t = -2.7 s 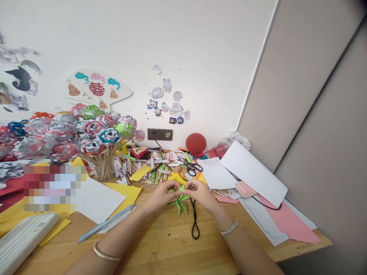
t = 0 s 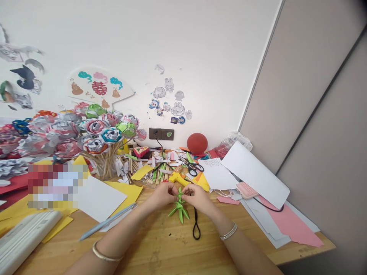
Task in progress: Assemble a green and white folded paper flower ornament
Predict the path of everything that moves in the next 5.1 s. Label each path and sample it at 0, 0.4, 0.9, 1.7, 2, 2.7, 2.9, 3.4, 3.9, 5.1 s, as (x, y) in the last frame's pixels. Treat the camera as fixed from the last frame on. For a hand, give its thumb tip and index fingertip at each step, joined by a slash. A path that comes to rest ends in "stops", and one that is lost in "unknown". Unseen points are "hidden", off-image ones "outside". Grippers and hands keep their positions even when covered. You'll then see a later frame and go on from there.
left hand: (178, 199)/(176, 197) (177, 198)/(178, 199) (176, 197)/(178, 199) (175, 200)/(179, 199) (180, 192)/(179, 193) (180, 192)/(177, 194) (178, 193)/(177, 195) stops
right hand: (182, 197)/(182, 195) (183, 197)/(182, 198) (186, 197)/(180, 197) (186, 197)/(181, 199) (186, 193)/(179, 191) (179, 199)/(174, 198) (179, 199)/(175, 198) (180, 197)/(176, 200) (178, 199)/(175, 200) (179, 200)/(173, 202)

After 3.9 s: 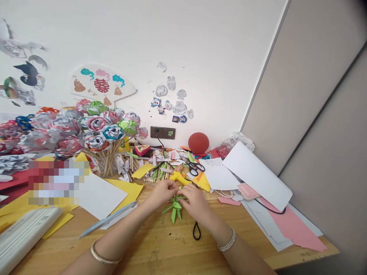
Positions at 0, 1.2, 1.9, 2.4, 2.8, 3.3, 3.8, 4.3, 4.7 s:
green folded paper flower ornament with black cord: (175, 205) (174, 205) (174, 207) (174, 206) (173, 206) (176, 202) (176, 194) (181, 189) (185, 194)
left hand: (174, 192)/(177, 194) (176, 190)/(176, 194) (174, 195)/(176, 196) (177, 193)/(177, 196) (178, 194)/(178, 196) (183, 188)/(179, 192) (180, 180)/(176, 185) (179, 178)/(179, 182) (180, 180)/(180, 179)
right hand: (179, 198)/(176, 199) (180, 199)/(174, 201) (176, 203)/(174, 205) (178, 202)/(174, 204) (179, 202)/(174, 204) (183, 199)/(177, 195) (184, 192)/(178, 186) (189, 182)/(188, 179) (188, 184)/(185, 179)

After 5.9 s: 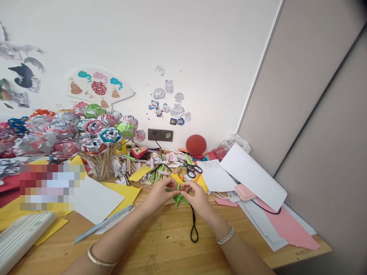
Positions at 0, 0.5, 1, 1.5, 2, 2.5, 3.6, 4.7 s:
green folded paper flower ornament with black cord: (178, 196) (180, 199) (177, 207) stops
left hand: (179, 191)/(176, 190) (181, 193)/(176, 194) (181, 198)/(174, 197) (176, 198)/(173, 200) (178, 200)/(175, 201) (179, 197)/(175, 196) stops
right hand: (182, 192)/(180, 188) (182, 193)/(183, 192) (180, 198)/(181, 197) (182, 198)/(181, 199) (179, 202)/(181, 201) (178, 202)/(177, 202) (178, 203)/(173, 206) (178, 201)/(172, 201)

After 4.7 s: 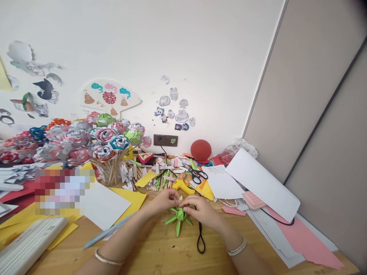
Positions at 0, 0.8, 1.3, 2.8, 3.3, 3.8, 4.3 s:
green folded paper flower ornament with black cord: (180, 215) (182, 217) (181, 216) (181, 206) (181, 203) (185, 197) (189, 199)
left hand: (184, 203)/(179, 202) (181, 206)/(179, 204) (184, 204)/(179, 204) (183, 194)/(178, 197) (183, 192)/(177, 195) (182, 189)/(180, 190) (186, 195)/(187, 192)
right hand: (184, 209)/(178, 208) (182, 206)/(179, 213) (182, 206)/(179, 214) (185, 204)/(180, 197) (189, 197)/(183, 196) (193, 192)/(191, 190) (193, 194)/(192, 191)

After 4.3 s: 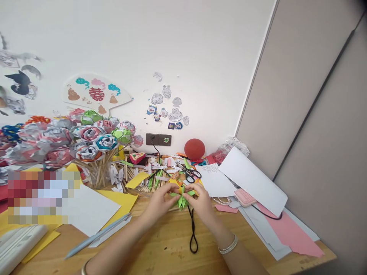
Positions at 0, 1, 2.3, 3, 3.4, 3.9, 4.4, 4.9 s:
green folded paper flower ornament with black cord: (182, 199) (182, 201) (182, 209) (178, 214) (178, 214) (177, 216) (175, 216) (174, 213)
left hand: (179, 195)/(180, 192) (181, 197)/(179, 197) (182, 199)/(179, 202) (180, 203)/(175, 205) (176, 206)/(175, 206) (177, 207)/(177, 207) (179, 199)/(174, 202) (178, 196)/(173, 200)
right hand: (186, 194)/(185, 191) (183, 196)/(183, 194) (182, 200)/(184, 197) (180, 205)/(183, 202) (181, 208)/(181, 204) (179, 209)/(179, 206) (178, 206)/(178, 205) (178, 206)/(174, 207)

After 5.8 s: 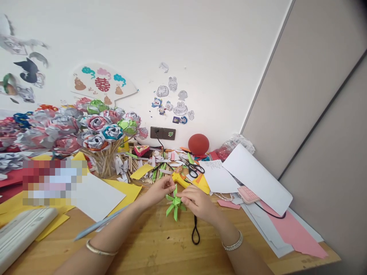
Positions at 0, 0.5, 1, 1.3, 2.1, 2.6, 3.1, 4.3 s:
green folded paper flower ornament with black cord: (176, 202) (176, 202) (174, 199) (183, 189) (189, 191) (186, 194) stops
left hand: (179, 186)/(174, 188) (178, 185)/(173, 188) (176, 182)/(172, 186) (177, 181)/(174, 180) (178, 191)/(176, 192) (183, 190)/(186, 188) (183, 190)/(182, 189) (183, 190)/(182, 189)
right hand: (182, 198)/(174, 198) (181, 197)/(175, 200) (185, 193)/(176, 193) (198, 176)/(191, 179) (192, 182)/(195, 178) (188, 187)/(189, 183) (186, 189)/(186, 187) (188, 189)/(187, 187)

